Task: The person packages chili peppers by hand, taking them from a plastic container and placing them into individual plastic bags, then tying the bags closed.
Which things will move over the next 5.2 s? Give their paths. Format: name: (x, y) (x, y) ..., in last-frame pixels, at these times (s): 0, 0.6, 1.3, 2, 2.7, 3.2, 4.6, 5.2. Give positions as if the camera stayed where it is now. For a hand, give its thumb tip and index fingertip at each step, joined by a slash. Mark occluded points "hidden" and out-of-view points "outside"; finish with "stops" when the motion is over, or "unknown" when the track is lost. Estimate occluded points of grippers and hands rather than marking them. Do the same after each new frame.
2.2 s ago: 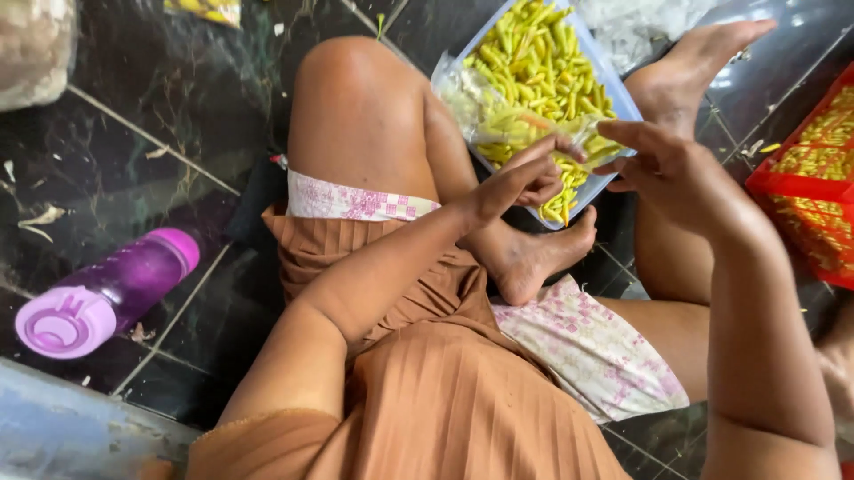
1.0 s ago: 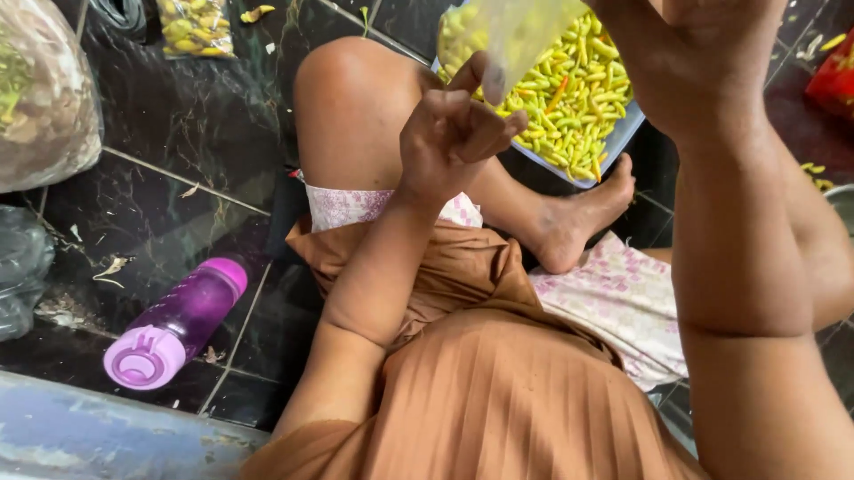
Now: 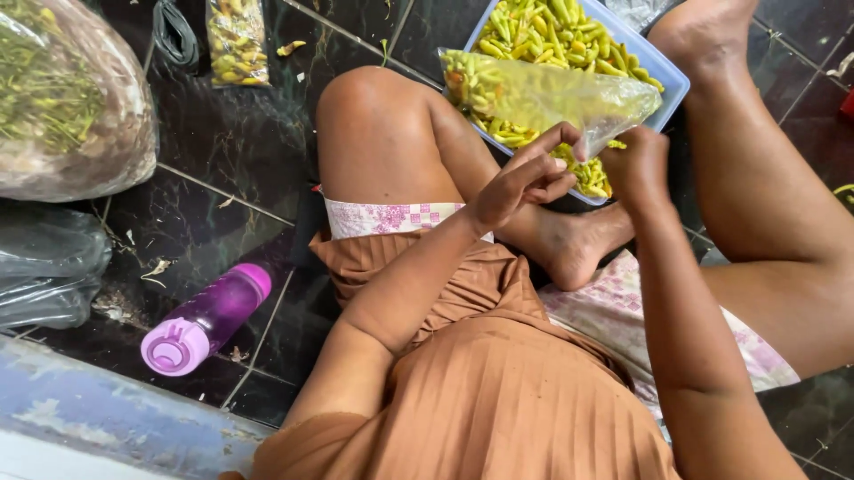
clear plastic bag of chili peppers: (540, 96) (538, 94) (506, 99) (517, 94) (528, 123) (575, 165) (601, 236) (768, 417)
handful of yellow-green chili peppers: (617, 144) (635, 154) (613, 131) hidden hidden hidden hidden hidden
left hand: (566, 162)/(586, 153) (572, 166)/(587, 161) (576, 163)/(587, 158) (546, 149)/(578, 125) (547, 148)/(547, 75) (574, 178)/(579, 193) (618, 272)/(601, 238) (697, 434)/(719, 401)
right hand: (601, 144)/(598, 128) (649, 140)/(632, 127) (611, 140)/(592, 108) (591, 132)/(596, 99) (551, 111)/(574, 119) (690, 96)/(710, 77) (615, 286)/(591, 281) (704, 326)/(683, 331)

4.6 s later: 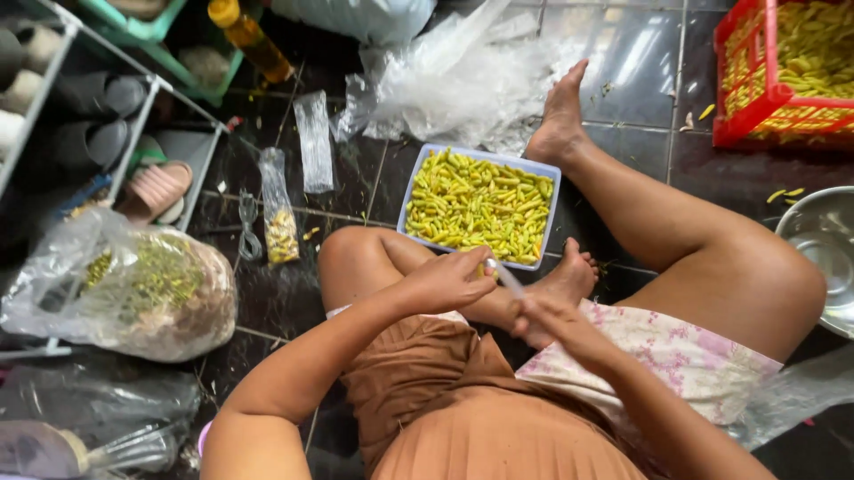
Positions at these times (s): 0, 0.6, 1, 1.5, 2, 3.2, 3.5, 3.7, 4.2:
clear plastic bag of chili peppers: (491, 269) (613, 343) (507, 289) (500, 279) (491, 261) (509, 292) (498, 295) (487, 278) (490, 275)
left hand: (501, 285)/(496, 272) (537, 359)/(562, 338) (510, 315)/(529, 285) (500, 285)/(515, 274) (489, 280)/(509, 266) (495, 329)/(513, 339) (489, 325)/(486, 325) (492, 314)/(491, 322) (497, 304)/(496, 314)
right hand: (524, 306)/(511, 310) (546, 293)/(538, 303) (530, 270)/(515, 265) (524, 270)/(523, 266) (492, 271)/(508, 261) (521, 314)/(520, 312) (498, 302)/(500, 268) (496, 287)/(504, 279) (506, 304)/(504, 280)

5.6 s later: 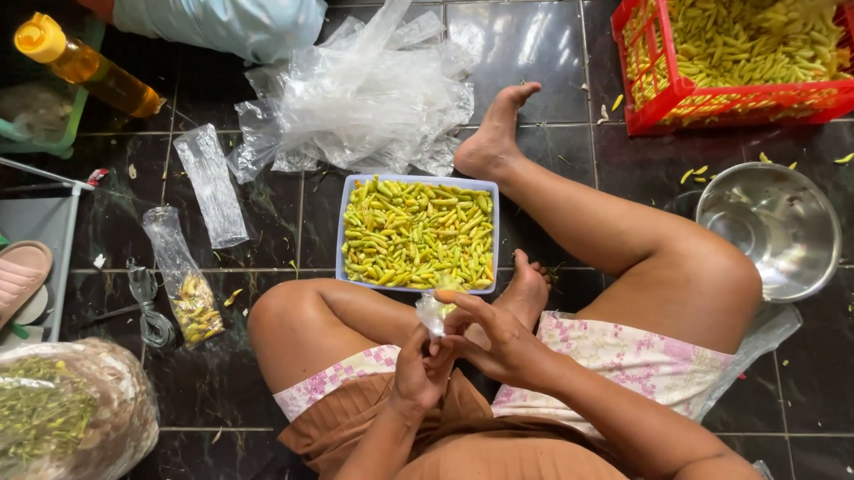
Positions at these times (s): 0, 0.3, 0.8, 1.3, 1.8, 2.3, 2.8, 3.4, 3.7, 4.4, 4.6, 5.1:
clear plastic bag of chili peppers: (435, 315) (456, 310) (449, 310) (470, 315) (460, 329) (456, 328) (456, 339) (321, 196) (229, 177) hidden hidden hidden
long clear plastic bag: hidden hidden hidden hidden hidden hidden hidden hidden hidden (396, 233) (402, 267) (399, 301)
left hand: (429, 323)/(428, 354) (445, 346)/(440, 365) (430, 326)/(436, 353) (454, 336)/(454, 352) (452, 350)/(469, 340) (457, 370)/(443, 334) (455, 358)/(443, 330) (397, 339)/(390, 316) (396, 333)/(401, 319) (420, 328)/(418, 306) (426, 334)/(432, 315) (438, 339)/(432, 343)
right hand: (449, 346)/(445, 296) (465, 366)/(482, 354) (460, 360)/(478, 360) (499, 379)/(527, 382) (480, 338)/(504, 342) (443, 360)/(466, 365) (418, 354)/(450, 357) (284, 186)/(293, 181) unknown

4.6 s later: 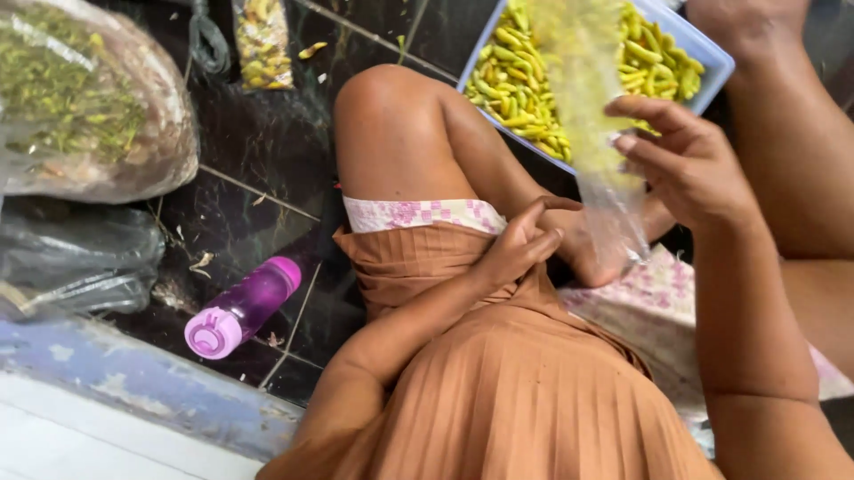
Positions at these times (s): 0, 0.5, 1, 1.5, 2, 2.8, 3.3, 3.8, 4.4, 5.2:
long clear plastic bag: (591, 133) (546, 169) (505, 179) (510, 171) (500, 108) (491, 80) (509, 84) (550, 78) (541, 56) (540, 86)
handful of yellow-green chili peppers: hidden hidden hidden hidden hidden hidden (620, 82) (716, 102) (658, 115) (659, 133)
left hand: (564, 225)/(579, 206) (570, 235)/(557, 235) (571, 241)/(542, 256) (570, 234)/(556, 233) (546, 197)/(529, 164) (521, 145)/(522, 157) (549, 162)/(545, 165) (600, 147)/(600, 145) (616, 141)/(607, 145) (625, 143)/(630, 144)
right hand: (619, 139)/(616, 104) (637, 187)/(637, 172) (637, 238)/(654, 246) (652, 230)/(668, 241) (535, 199)/(535, 183) (523, 41)/(524, 8) (600, 89)/(610, 61) (696, 119)/(692, 93) (642, 130)/(631, 114) (650, 129)/(644, 106)

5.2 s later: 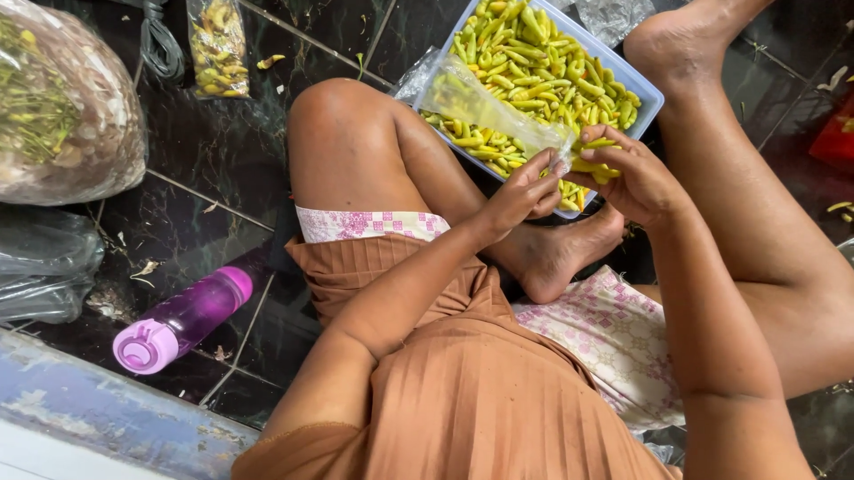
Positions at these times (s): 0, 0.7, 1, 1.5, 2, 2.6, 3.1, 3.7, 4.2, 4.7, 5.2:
long clear plastic bag: (487, 109) (484, 112) (480, 115) (491, 128) (481, 128) (468, 127) (463, 113) (455, 114) (453, 108) (460, 115) (466, 134)
handful of yellow-green chili peppers: (595, 160) (606, 158) (601, 161) (597, 172) (553, 194) (540, 188) (529, 172) (537, 153) hidden hidden hidden
handful of yellow-green chili peppers: hidden hidden hidden hidden hidden hidden hidden (613, 140) (568, 136) (571, 144) (564, 124)
left hand: (564, 168)/(568, 169) (562, 180)/(567, 178) (563, 184)/(566, 180) (561, 201)/(575, 197) (554, 195)/(559, 199) (530, 187)/(531, 190) (527, 170)/(530, 175) (519, 164)/(527, 164) (528, 162)/(538, 163) (529, 163)/(547, 165) (514, 164)/(538, 165)
right hand: (586, 156)/(582, 134) (595, 174)/(588, 142) (583, 181)/(595, 152) (569, 195)/(593, 154) (617, 187)/(609, 178) (568, 95)/(561, 78) outside (600, 147)/(589, 125) (564, 141)/(549, 129) (578, 165)/(567, 129) (573, 155)/(561, 127)

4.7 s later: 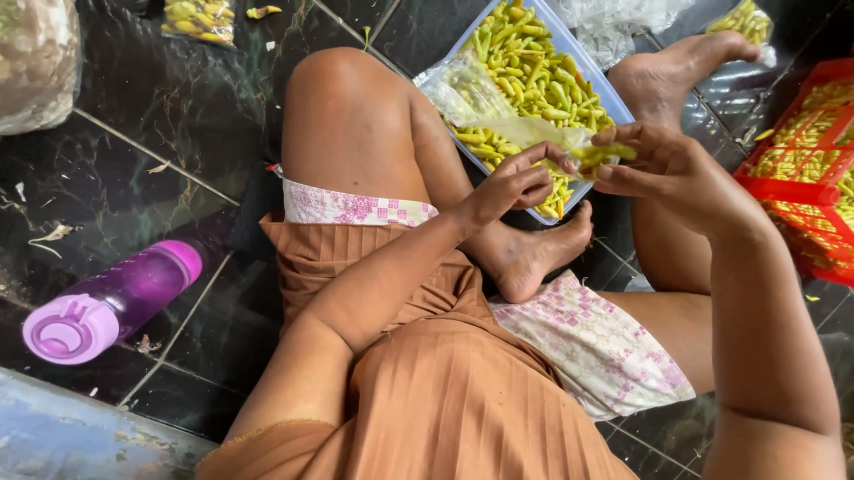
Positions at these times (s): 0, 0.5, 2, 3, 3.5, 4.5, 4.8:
long clear plastic bag: (494, 113) (504, 132) (493, 126) (518, 125) (515, 125) (499, 112) (493, 106)
handful of yellow-green chili peppers: (600, 157) (604, 138) (583, 144) hidden hidden hidden hidden
left hand: (555, 170)/(572, 174) (549, 169)/(572, 173) (532, 169)/(561, 155) (529, 160)/(546, 154) (528, 150)/(545, 151) (526, 144)/(549, 145) (526, 142)/(550, 131)
right hand: (607, 178)/(595, 143) (608, 168)/(600, 140) (584, 134)/(577, 121) (617, 171)/(607, 166) (527, 215)/(520, 193) (549, 146)/(563, 120) (544, 142)/(564, 122)

